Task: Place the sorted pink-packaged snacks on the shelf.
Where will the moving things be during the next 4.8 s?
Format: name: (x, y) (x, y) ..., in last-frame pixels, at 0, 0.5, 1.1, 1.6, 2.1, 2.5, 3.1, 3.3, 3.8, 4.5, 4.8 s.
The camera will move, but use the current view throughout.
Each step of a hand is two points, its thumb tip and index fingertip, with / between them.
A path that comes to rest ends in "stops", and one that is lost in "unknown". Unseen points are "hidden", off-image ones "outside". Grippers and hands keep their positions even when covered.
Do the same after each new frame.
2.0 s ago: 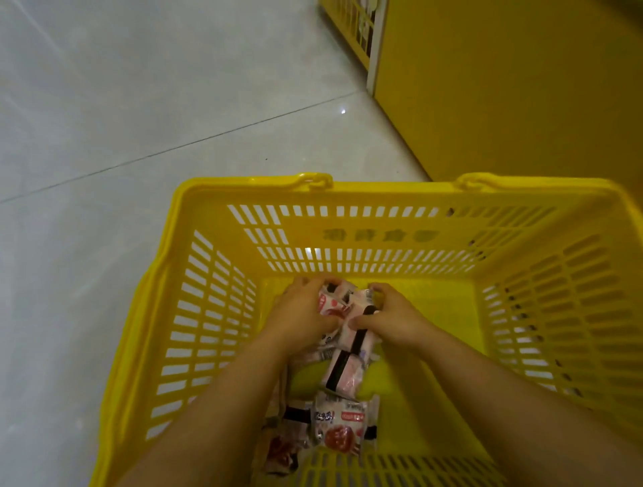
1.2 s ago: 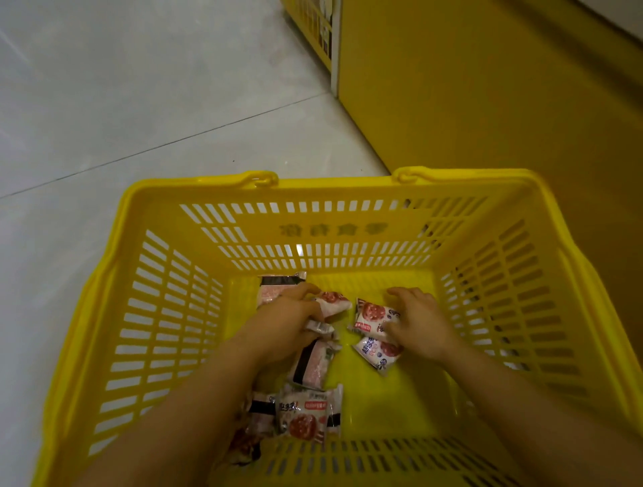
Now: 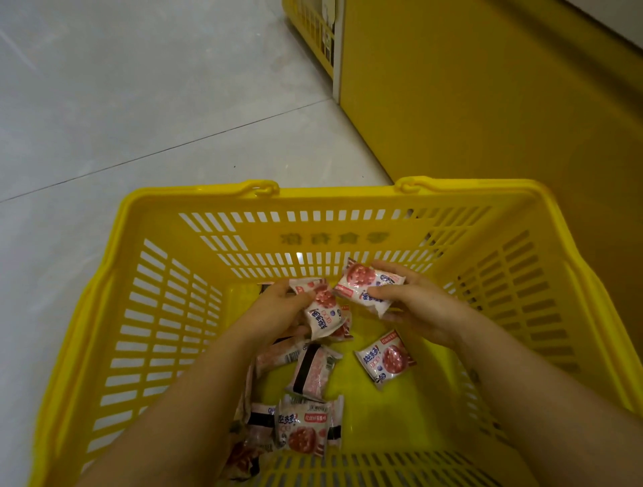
pink snack packet: (367, 286) (303, 276) (250, 279) (314, 282) (349, 288) (341, 292) (335, 298) (353, 295) hidden hidden hidden
pink snack packet: (320, 306) (304, 305) (258, 304) (311, 296) (346, 301) (342, 302) (333, 309) (350, 304) hidden hidden hidden
pink snack packet: (385, 358) (385, 358) (324, 330) (376, 304) (387, 304) (354, 337) (336, 330) (346, 318) (556, 243) hidden hidden
pink snack packet: (340, 326) (340, 326) (308, 318) (366, 288) (385, 291) (344, 323) (331, 316) (342, 307) hidden hidden hidden
pink snack packet: (278, 299) (278, 299) (278, 299) (278, 299) (278, 299) (278, 299) (289, 298) (294, 294) hidden hidden hidden
left hand: (313, 292)/(315, 289) (321, 291)/(314, 287) (268, 288)/(261, 289) (322, 302)/(307, 277) (330, 305)/(342, 266) (342, 306)/(350, 278) (288, 311)/(284, 273) (305, 290)/(300, 280) (447, 183)/(441, 151) unknown
right hand: (364, 295)/(364, 267) (353, 310)/(353, 304) (323, 339)/(326, 315) (372, 303)/(370, 280) (391, 314)/(392, 293) (367, 350)/(357, 319) (334, 340)/(330, 272) (339, 339)/(356, 268) (461, 228)/(485, 165) unknown

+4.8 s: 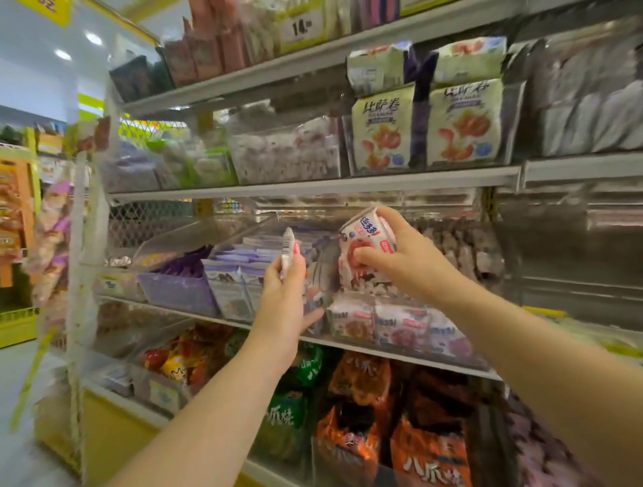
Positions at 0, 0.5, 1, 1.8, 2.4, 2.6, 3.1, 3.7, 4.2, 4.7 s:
pink snack packet: (367, 251) (361, 261) (360, 268) hidden hidden hidden hidden hidden hidden hidden
pink snack packet: (289, 253) (283, 246) (288, 248) (318, 259) (362, 274) hidden hidden hidden hidden hidden
left hand: (297, 253)/(294, 249) (289, 242)/(292, 241) (294, 246)/(304, 240) (326, 256)/(340, 262) (373, 279)/(380, 268) (372, 291)/(379, 281) (358, 303)/(370, 283) outside outside outside
right hand: (352, 253)/(359, 205) (346, 268)/(366, 231) (359, 277)/(357, 241) (359, 262)/(358, 224) (407, 251)/(411, 240) (390, 278)/(397, 263) (397, 279)/(400, 244) outside/(141, 484) outside outside

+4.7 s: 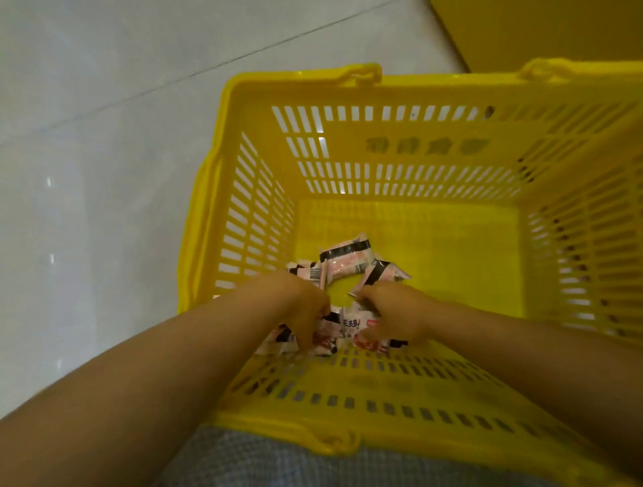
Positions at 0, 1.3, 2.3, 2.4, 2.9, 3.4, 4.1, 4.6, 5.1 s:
pink snack packet: (363, 329) (434, 236) (438, 229) (429, 228) (426, 236) (449, 229) (393, 221) (408, 223) (396, 207)
pink snack packet: (396, 339) (460, 217) (447, 225) (444, 226) (444, 226) (444, 226) (486, 193) (468, 201) (465, 185)
pink snack packet: (325, 326) (384, 219) (388, 239) (386, 240) (383, 234) (377, 228) (403, 227) (417, 228) hidden
left hand: (308, 347)/(327, 305) (387, 244)/(379, 230) (386, 236)/(378, 211) (387, 238)/(377, 213) (383, 230)/(371, 212) (379, 224)/(366, 206) (389, 219)/(389, 208) (394, 217)/(384, 194) (394, 230)/(402, 185)
right hand: (357, 336)/(357, 299) (459, 240)/(458, 232) (433, 245)/(448, 224) (428, 245)/(433, 231) (415, 252)/(433, 216) (437, 234)/(446, 204) (455, 204)/(473, 203) (437, 228)/(444, 205) (439, 221)/(448, 181)

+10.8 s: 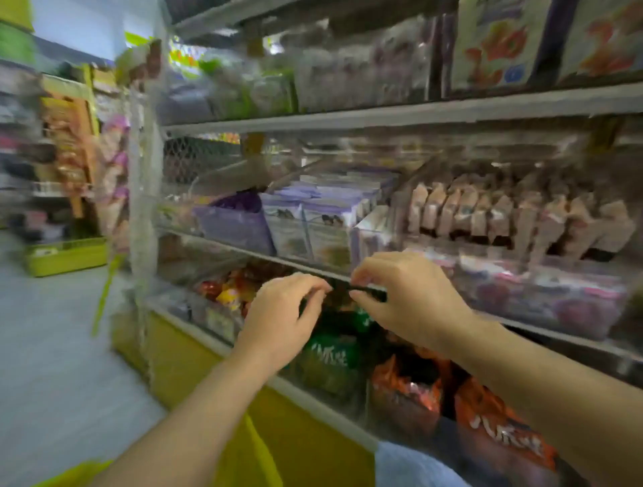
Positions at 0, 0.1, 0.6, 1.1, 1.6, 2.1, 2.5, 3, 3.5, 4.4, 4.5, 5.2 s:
left hand: (321, 290)/(331, 288) (259, 344)/(269, 342) outside outside outside outside outside outside outside outside outside outside
right hand: (350, 291)/(350, 284) (282, 339)/(283, 332) outside outside outside outside outside outside outside outside outside outside

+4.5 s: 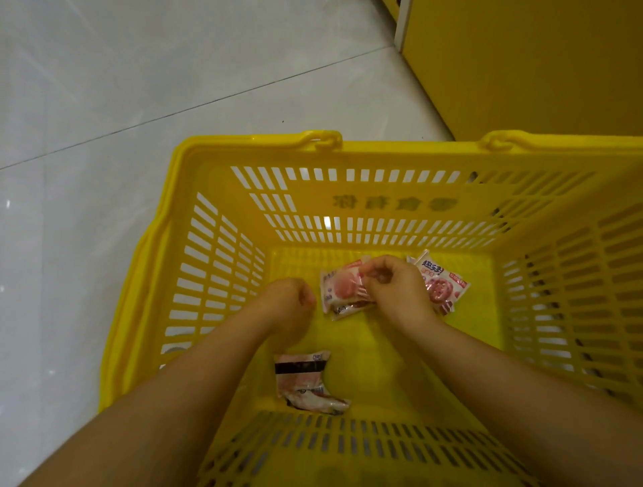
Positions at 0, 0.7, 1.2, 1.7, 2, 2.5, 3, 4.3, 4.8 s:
pink snack packet: (441, 284) (441, 284) (441, 284) (441, 284) (441, 284) (441, 284) (421, 280) hidden hidden
pink snack packet: (349, 306) (349, 306) (349, 306) (349, 306) (349, 306) (349, 306) (374, 305) hidden hidden
pink snack packet: (347, 283) (342, 274) (342, 274) (342, 274) (342, 274) (351, 275) (360, 298) (585, 141) hidden
pink snack packet: (301, 373) (320, 350) (348, 359) (345, 363) (358, 348) hidden hidden hidden hidden
pink snack packet: (315, 401) (368, 350) (408, 342) (404, 364) (371, 370) (434, 297) (417, 319) hidden hidden
left hand: (310, 304)/(312, 300) (313, 354)/(313, 339) (339, 359)/(350, 331) (335, 363)/(338, 341) (362, 349)/(368, 337) (357, 286)/(342, 252) (369, 320)/(352, 280) outside unknown
right hand: (364, 278)/(358, 273) (378, 343)/(380, 347) (416, 350)/(418, 329) (402, 371)/(397, 336) (371, 372)/(365, 345) (425, 313)/(425, 293) (411, 331)/(402, 292) unknown

